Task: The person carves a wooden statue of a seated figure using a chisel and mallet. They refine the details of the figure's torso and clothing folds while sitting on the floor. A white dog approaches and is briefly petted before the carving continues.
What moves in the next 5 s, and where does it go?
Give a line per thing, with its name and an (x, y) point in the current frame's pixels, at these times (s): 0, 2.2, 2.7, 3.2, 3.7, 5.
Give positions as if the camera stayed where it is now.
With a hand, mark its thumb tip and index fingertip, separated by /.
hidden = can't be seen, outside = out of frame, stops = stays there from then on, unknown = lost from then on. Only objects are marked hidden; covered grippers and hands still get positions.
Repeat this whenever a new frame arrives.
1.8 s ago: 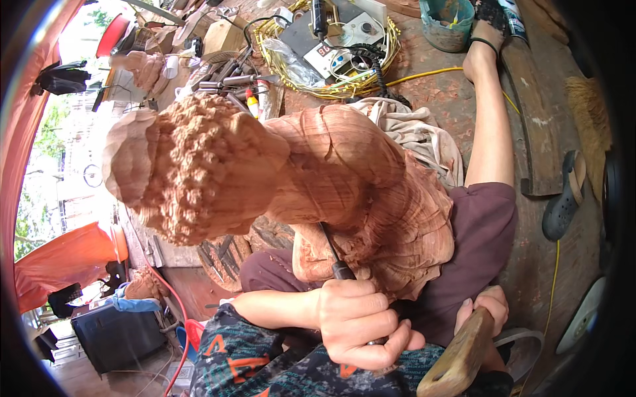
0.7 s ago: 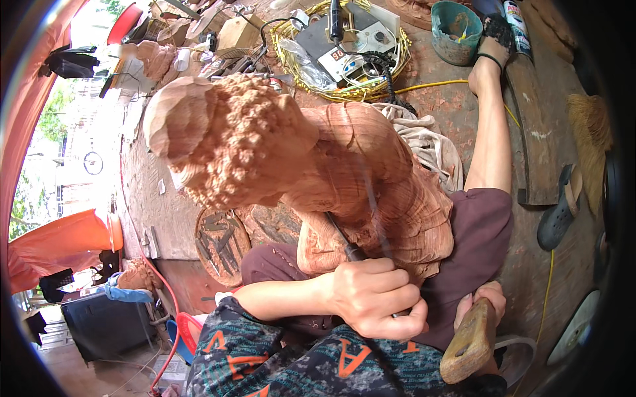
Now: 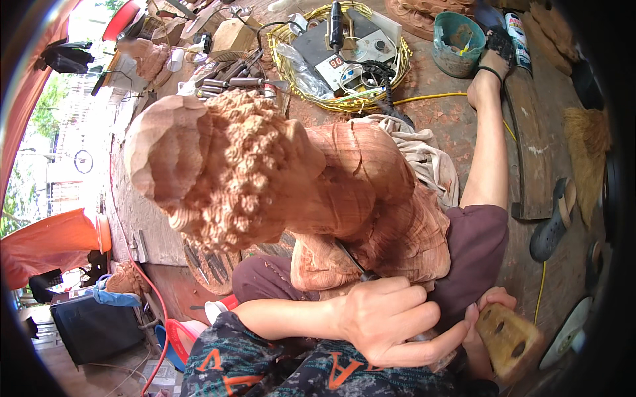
narrow chisel with dark wooden handle: (388, 298) (363, 306) (367, 306) (369, 303) (361, 301) (359, 308)
long flat wooden mallet: (503, 335) (478, 360) (464, 364) (445, 364) (482, 358) (456, 356)
left hand: (433, 320)/(461, 322) (408, 344)/(412, 341) (414, 350)/(423, 349) (406, 333)/(426, 338) (404, 335)/(418, 338) (404, 358)/(412, 353)
right hand: (471, 304)/(487, 299) (469, 316)/(482, 320) (465, 313)/(479, 314) (465, 313)/(475, 314) (468, 316)/(484, 317) (461, 309)/(471, 308)

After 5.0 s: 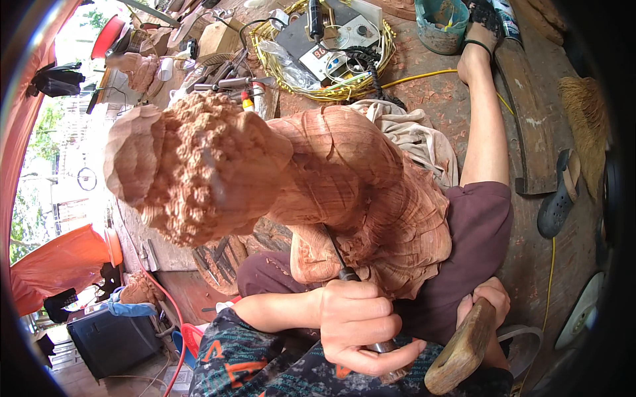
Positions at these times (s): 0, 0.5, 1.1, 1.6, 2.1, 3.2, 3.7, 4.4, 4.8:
narrow chisel with dark wooden handle: (360, 298) (344, 282) (359, 296) (350, 293) (349, 281) (373, 278) (359, 284) (338, 292) (343, 281)
long flat wooden mallet: (467, 342) (474, 354) (458, 344) (470, 352) (473, 353) (506, 306) (491, 341) (468, 352) (467, 355)
left hand: (409, 347)/(416, 342) (392, 307)/(394, 308) (407, 341)/(418, 336) (395, 331)/(400, 333) (402, 322)/(401, 315) (426, 316)/(431, 317) (418, 342)/(403, 326) (394, 346)/(372, 330) (405, 318)/(382, 309)
right hand: (469, 293)/(479, 291) (470, 303)/(480, 307) (462, 300)/(476, 296) (469, 304)/(479, 312) (471, 303)/(480, 306) (480, 286)/(490, 278) (479, 294)/(491, 297) (470, 297)/(477, 303) (476, 299)/(484, 303)

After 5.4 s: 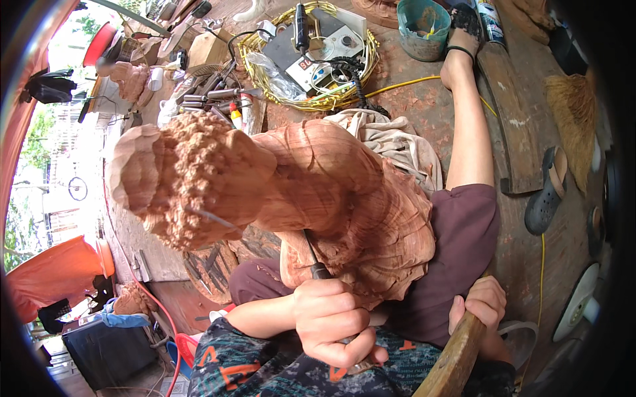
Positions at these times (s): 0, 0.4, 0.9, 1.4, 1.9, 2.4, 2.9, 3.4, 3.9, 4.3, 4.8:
narrow chisel with dark wooden handle: (331, 295) (328, 289) (324, 288) (275, 258) (271, 259) (345, 309) (333, 294) (320, 291) (322, 284) (326, 281) (315, 296)
long flat wooden mallet: (461, 347) (429, 334) (465, 217) (429, 234) (371, 332) (403, 386) (384, 392) (382, 392) (406, 361) (408, 331) (404, 368)
wooden seated Buddha statue: (303, 191) (303, 191) (303, 191) (324, 199) (345, 205) (341, 202) stops
left hand: (389, 347)/(371, 329) (390, 331)/(366, 315) (366, 294)/(339, 283) (319, 263)/(285, 223) (296, 254)/(290, 213) (397, 346)/(382, 341) (388, 331)/(368, 322) (376, 322)/(358, 314) (375, 304)/(359, 305) (383, 304)/(362, 303) (360, 322)/(353, 316)
right hand: (458, 293)/(469, 298) (459, 292)/(467, 293) (434, 266)/(441, 226) (403, 271)/(413, 215) (394, 348)/(406, 329) (405, 361)/(426, 353) (398, 348)/(409, 354) (397, 342)/(406, 350) (437, 316)/(442, 323) (439, 304)/(443, 307) (428, 338)/(432, 330)

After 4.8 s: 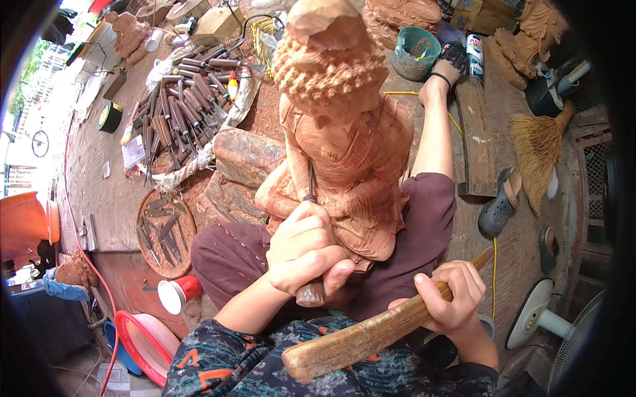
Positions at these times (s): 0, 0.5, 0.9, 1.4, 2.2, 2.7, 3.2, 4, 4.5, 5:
narrow chisel with dark wooden handle: (310, 230) (302, 223) (301, 215) (315, 217) (324, 243) (317, 228) (313, 230) (311, 231) (314, 220) (333, 251)
long flat wooden mallet: (388, 326) (373, 315) (358, 299) (384, 316) (375, 326) (360, 307) (374, 298) (368, 344) (383, 286) (396, 323)
left hand: (354, 257)/(345, 253) (335, 246)/(329, 244) (332, 218)/(323, 223) (362, 227)/(347, 231) (377, 287)/(358, 274) (365, 263)/(345, 254) (363, 272)/(346, 257) (361, 280)/(345, 262) (362, 243)/(350, 236) (383, 302)/(368, 289)
right hand: (406, 295)/(414, 279) (409, 296)/(407, 276) (413, 284)/(412, 271) (417, 275)/(428, 269) (395, 292)/(408, 287) (396, 287)/(396, 282) (405, 274)/(403, 276) (387, 295)/(386, 299) (415, 278)/(419, 268) (398, 302)/(417, 293)

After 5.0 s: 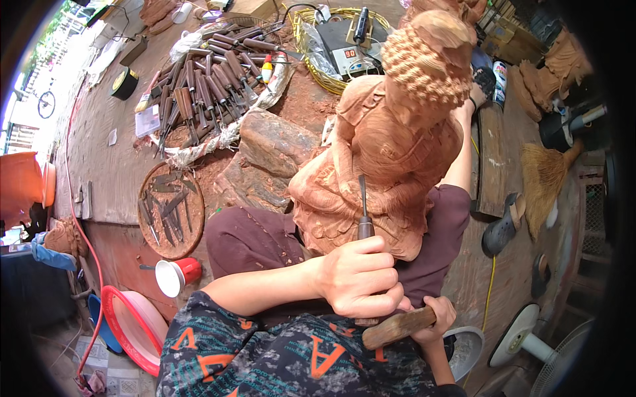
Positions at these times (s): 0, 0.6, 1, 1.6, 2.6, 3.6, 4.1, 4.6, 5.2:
narrow chisel with dark wooden handle: (366, 248) (366, 256) (360, 254) (400, 239) (396, 253) (201, 82) (187, 112) stops
long flat wooden mallet: (402, 326) (403, 324) (399, 326) (451, 330) (452, 342) (439, 279) (444, 278) (447, 276) (453, 274)
left hand: (408, 301)/(397, 287) (400, 315)/(392, 298) (404, 307)/(390, 291) (442, 271)/(463, 269) (428, 293)/(447, 283) (221, 91)/(215, 72) (190, 104)/(190, 101) (180, 132)/(183, 132) (193, 137)/(194, 133)
right hand: (406, 305)/(426, 298) (406, 301)/(427, 295) (403, 302)/(425, 296) (420, 303)/(448, 294) (424, 309)/(439, 301) (422, 292)/(441, 283) (426, 291)/(445, 284) (428, 288)/(450, 281) (433, 287)/(460, 279)

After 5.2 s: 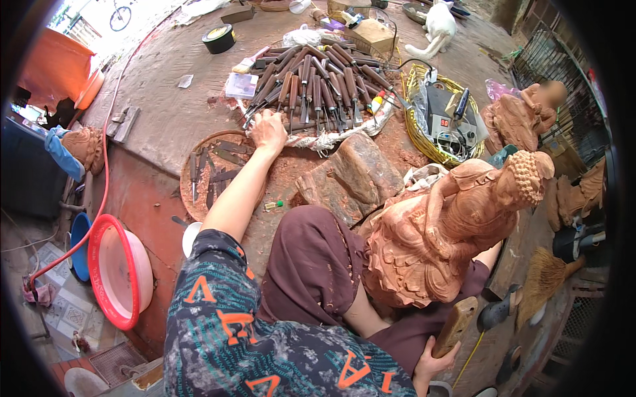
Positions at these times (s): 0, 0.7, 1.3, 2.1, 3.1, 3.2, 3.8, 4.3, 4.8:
left hand: (278, 124)/(279, 121) (277, 120)/(276, 115) (274, 119)/(266, 112) (262, 115)/(265, 113) (320, 129)/(320, 123) (323, 128)/(323, 121) (314, 127)/(319, 123) (306, 134)/(306, 132) (326, 131)/(328, 122)

